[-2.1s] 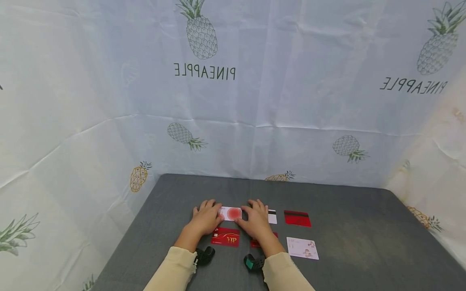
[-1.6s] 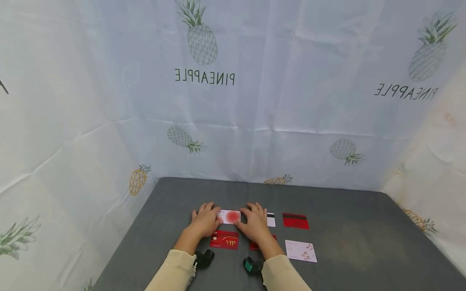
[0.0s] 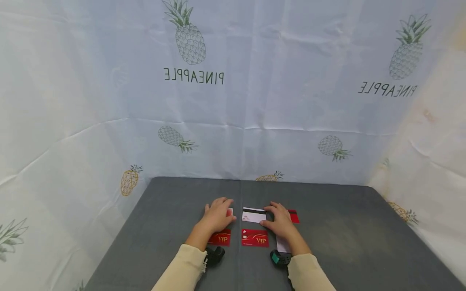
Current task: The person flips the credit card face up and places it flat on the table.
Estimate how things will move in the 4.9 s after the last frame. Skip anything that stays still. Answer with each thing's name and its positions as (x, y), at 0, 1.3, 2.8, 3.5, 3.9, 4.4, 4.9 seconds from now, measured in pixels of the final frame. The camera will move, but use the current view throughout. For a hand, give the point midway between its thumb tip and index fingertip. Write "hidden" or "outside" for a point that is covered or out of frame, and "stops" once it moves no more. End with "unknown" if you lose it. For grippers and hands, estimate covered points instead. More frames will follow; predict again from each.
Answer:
left hand: (233, 211) (244, 214) (253, 214) stops
right hand: (263, 218) (262, 215) (254, 215) (255, 212) (253, 213) stops

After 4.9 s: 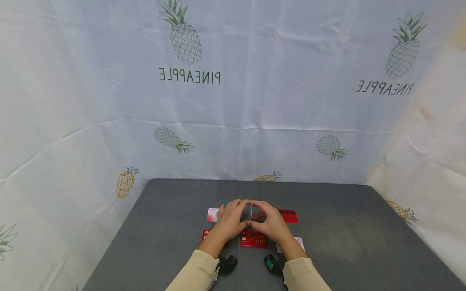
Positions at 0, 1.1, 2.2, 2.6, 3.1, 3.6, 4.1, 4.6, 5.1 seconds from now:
left hand: (250, 214) (247, 215) (245, 219) (244, 220) (244, 220) (244, 220) (244, 219) (244, 219) (260, 217)
right hand: (248, 215) (258, 216) (258, 220) (258, 220) (260, 220) (262, 217) (294, 215) (295, 220) (294, 220)

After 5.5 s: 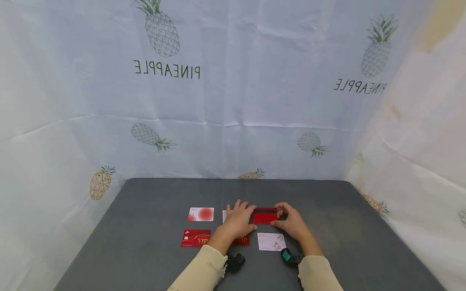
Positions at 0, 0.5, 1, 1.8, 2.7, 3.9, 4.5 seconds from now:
right hand: (274, 217) (273, 215) (262, 217) (263, 211) (263, 212) (271, 221) (271, 221)

